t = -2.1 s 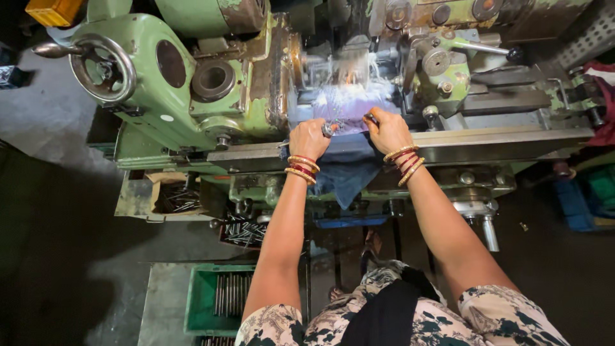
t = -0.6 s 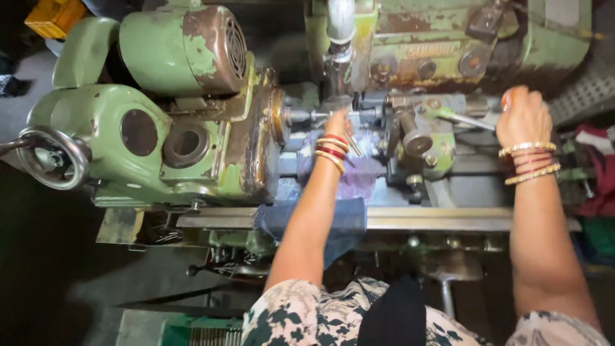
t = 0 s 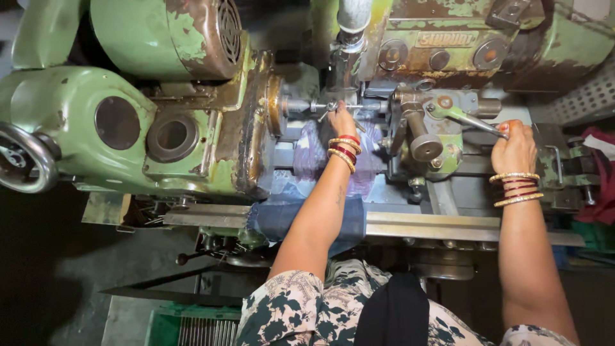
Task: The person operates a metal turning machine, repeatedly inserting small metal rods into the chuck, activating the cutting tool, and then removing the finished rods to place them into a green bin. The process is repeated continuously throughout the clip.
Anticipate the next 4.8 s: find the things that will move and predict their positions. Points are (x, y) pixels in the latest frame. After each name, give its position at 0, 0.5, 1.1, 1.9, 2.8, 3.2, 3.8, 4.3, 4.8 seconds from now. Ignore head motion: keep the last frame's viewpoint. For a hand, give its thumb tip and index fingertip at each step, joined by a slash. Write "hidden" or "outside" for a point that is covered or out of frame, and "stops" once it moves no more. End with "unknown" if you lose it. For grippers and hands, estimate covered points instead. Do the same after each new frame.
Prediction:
steel lever with black knob: (473, 120) (471, 120) (472, 122) (473, 124) (463, 130) (470, 126) (491, 120) stops
thin steel rod: (350, 107) (350, 107) (350, 107) (340, 109) (329, 122) (332, 122) (342, 127) (356, 134) (226, 292)
thin steel rod: (354, 121) (351, 119) (352, 122) (347, 119) (338, 108) (341, 107) (340, 105) (340, 105) hidden
small steel drive dog clamp: (315, 106) (315, 106) (315, 106) (315, 106) (302, 121) (307, 121) hidden hidden (226, 285)
small steel drive dog clamp: (332, 107) (328, 106) (327, 108) (324, 106) (315, 108) (316, 108) (314, 106) (314, 106) hidden
left hand: (339, 101)/(342, 103) (336, 101)/(339, 102) (337, 103)/(339, 102) (334, 101)/(337, 104) (317, 99)/(322, 103) (316, 97)/(322, 100) (352, 123)/(347, 127) (361, 131)/(350, 120) (243, 272)/(231, 267)
right hand: (505, 134)/(502, 128) (503, 133)/(499, 129) (504, 136)/(502, 131) (501, 140)/(498, 137) (485, 153)/(491, 147) (495, 148)/(495, 141) (565, 184)/(570, 165) (505, 250)/(505, 248) (312, 275)/(313, 276)

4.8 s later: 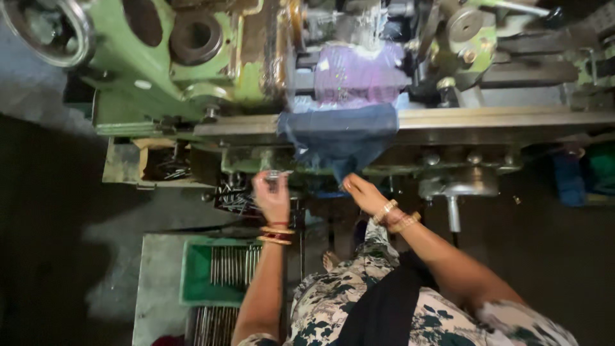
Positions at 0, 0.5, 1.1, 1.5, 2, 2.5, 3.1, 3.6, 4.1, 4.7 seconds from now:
thin steel rod: (275, 176) (270, 230) (294, 240) hidden hidden hidden hidden hidden hidden hidden
thin steel rod: hidden hidden hidden hidden hidden hidden (286, 246) (255, 235) (284, 230) (309, 116)
small steel drive dog clamp: (272, 177) (285, 215) (298, 210) (350, 186) (366, 186) (318, 202) (284, 217) (288, 237) (328, 230) (337, 112)
small metal hex key: (345, 186) hidden hidden hidden hidden hidden (297, 216) hidden hidden (379, 104)
left hand: (283, 176)/(271, 173) (290, 218)/(278, 209) (298, 239)/(285, 232) (237, 269)/(237, 261) (246, 308)/(242, 302) (226, 254)/(216, 246) (288, 220)/(286, 211) (292, 233)/(281, 234) (331, 240)/(322, 235) (345, 112)/(329, 111)
right hand: (345, 183)/(345, 186) (294, 206)/(295, 215) (311, 203)/(315, 204) (365, 189)/(371, 192) (383, 188)/(385, 191) (329, 207)/(336, 208) (303, 205)/(301, 213) (301, 222)/(314, 242) (334, 210)/(339, 224) (377, 104)/(382, 103)

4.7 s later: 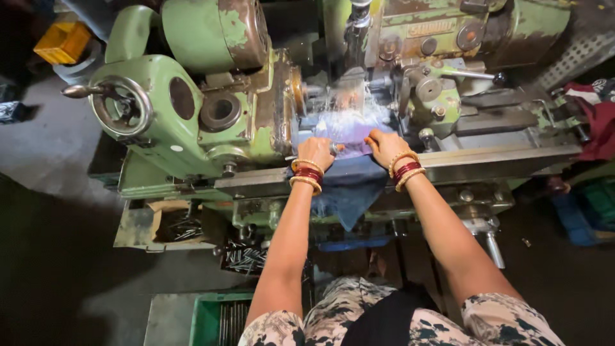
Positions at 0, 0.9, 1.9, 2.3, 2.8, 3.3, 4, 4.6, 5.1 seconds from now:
steel lever with black knob: (469, 74) (469, 74) (459, 77) (459, 84) (457, 86) stops
thin steel rod: hidden hidden (352, 93) (352, 93) (352, 93) (352, 93) (352, 93) (347, 90) (347, 114)
thin steel rod: (311, 154) (310, 149) (357, 97) (361, 90) (364, 83) (360, 82) (360, 80) (355, 74) (347, 91)
small steel drive dog clamp: (334, 149) (334, 141) (342, 71) (344, 71) (346, 72) (344, 71) (344, 69) (335, 65) (328, 83)
left hand: (341, 149)/(328, 149) (339, 147)/(325, 150) (337, 81)/(341, 93) (348, 96)/(352, 100) (346, 96)/(347, 97) (344, 94)/(346, 96) (346, 94)/(348, 94) (334, 89)/(339, 92) (332, 103)/(336, 110)
right hand: (366, 140)/(370, 140) (365, 137)/(372, 136) (489, 58)/(488, 54) (486, 87)/(483, 81) (484, 90)/(480, 84) (482, 90)/(479, 85) (482, 93)/(478, 89) (473, 100)/(473, 99) (479, 93)/(479, 91)

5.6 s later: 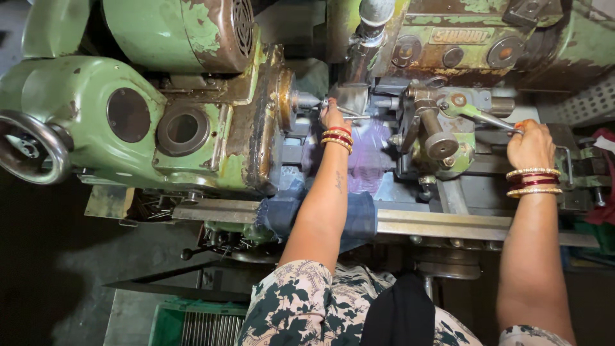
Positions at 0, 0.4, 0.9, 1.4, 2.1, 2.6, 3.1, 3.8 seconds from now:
steel lever with black knob: (488, 117) (482, 123) (501, 119) stops
thin steel rod: (348, 117) (352, 109) (358, 140) (357, 134) (240, 312) outside (200, 345) hidden
thin steel rod: (346, 111) (353, 104) (358, 100) (358, 100) hidden hidden hidden hidden
small steel drive dog clamp: hidden hidden hidden hidden (262, 271) (245, 303) (243, 300) (289, 248)
left hand: (332, 99)/(332, 102) (328, 92)/(336, 96) (360, 111)/(358, 116) (367, 129)/(349, 112) (265, 280)/(254, 272) (242, 312)/(229, 301) (249, 308)/(228, 290) (226, 316)/(216, 308)
right hand: (519, 133)/(519, 131) (509, 144)/(511, 140) (552, 168)/(552, 157) (516, 244)/(520, 242) (277, 268)/(274, 272) (257, 293)/(256, 301) (262, 287)/(259, 287) (316, 245)/(320, 245)

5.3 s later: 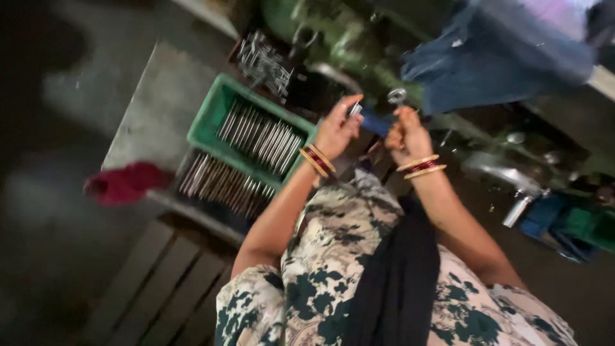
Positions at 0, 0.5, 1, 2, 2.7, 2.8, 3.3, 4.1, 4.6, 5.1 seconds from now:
thin steel rod: (346, 123) (390, 136) (425, 110) (592, 8) outside outside outside outside outside outside
small steel drive dog clamp: (397, 96) (416, 102) (441, 112) outside outside outside outside outside outside outside
small metal hex key: (399, 107) (408, 102) (465, 85) (612, 41) outside outside hidden hidden hidden hidden
left hand: (357, 121)/(357, 103) (397, 105)/(397, 98) (428, 105)/(416, 100) (583, 21)/(547, 21) outside outside outside outside outside outside
right hand: (405, 110)/(400, 115) (417, 108)/(415, 106) (416, 107)/(405, 126) (611, 43)/outside outside outside outside outside outside outside

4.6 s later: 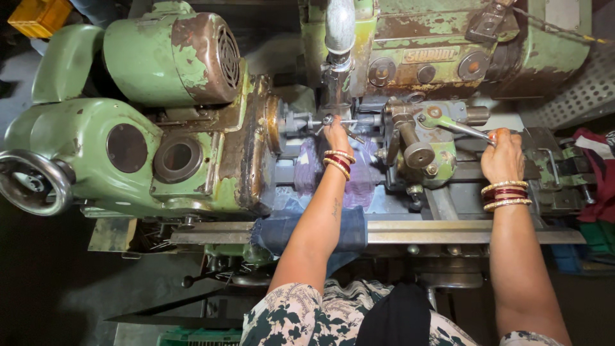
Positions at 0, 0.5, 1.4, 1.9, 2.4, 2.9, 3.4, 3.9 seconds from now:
thin steel rod: (336, 122) (336, 122) (325, 136) (326, 133) (292, 176) (216, 270) outside outside
thin steel rod: (350, 134) (347, 132) (325, 125) (327, 121) (329, 120) (329, 120) hidden hidden
small steel drive dog clamp: (311, 122) (311, 122) (301, 133) (299, 138) (270, 173) (213, 244) (232, 329) outside
small steel drive dog clamp: (328, 120) (327, 119) (300, 121) (303, 121) (305, 124) (305, 124) hidden hidden
small metal hex key: hidden hidden hidden hidden hidden (365, 280) (255, 305) hidden
left hand: (336, 116)/(339, 117) (335, 113)/(339, 118) (310, 118)/(318, 123) (306, 116)/(314, 118) (361, 141)/(348, 131) (231, 235)/(226, 223) (247, 316)/(236, 305) outside/(235, 339)
right hand: (493, 144)/(493, 136) (495, 144)/(494, 134) (480, 140)/(480, 139) (491, 136)/(489, 124) (507, 215)/(513, 210) (366, 286)/(365, 283) (257, 300)/(256, 306) (252, 333)/(257, 342)

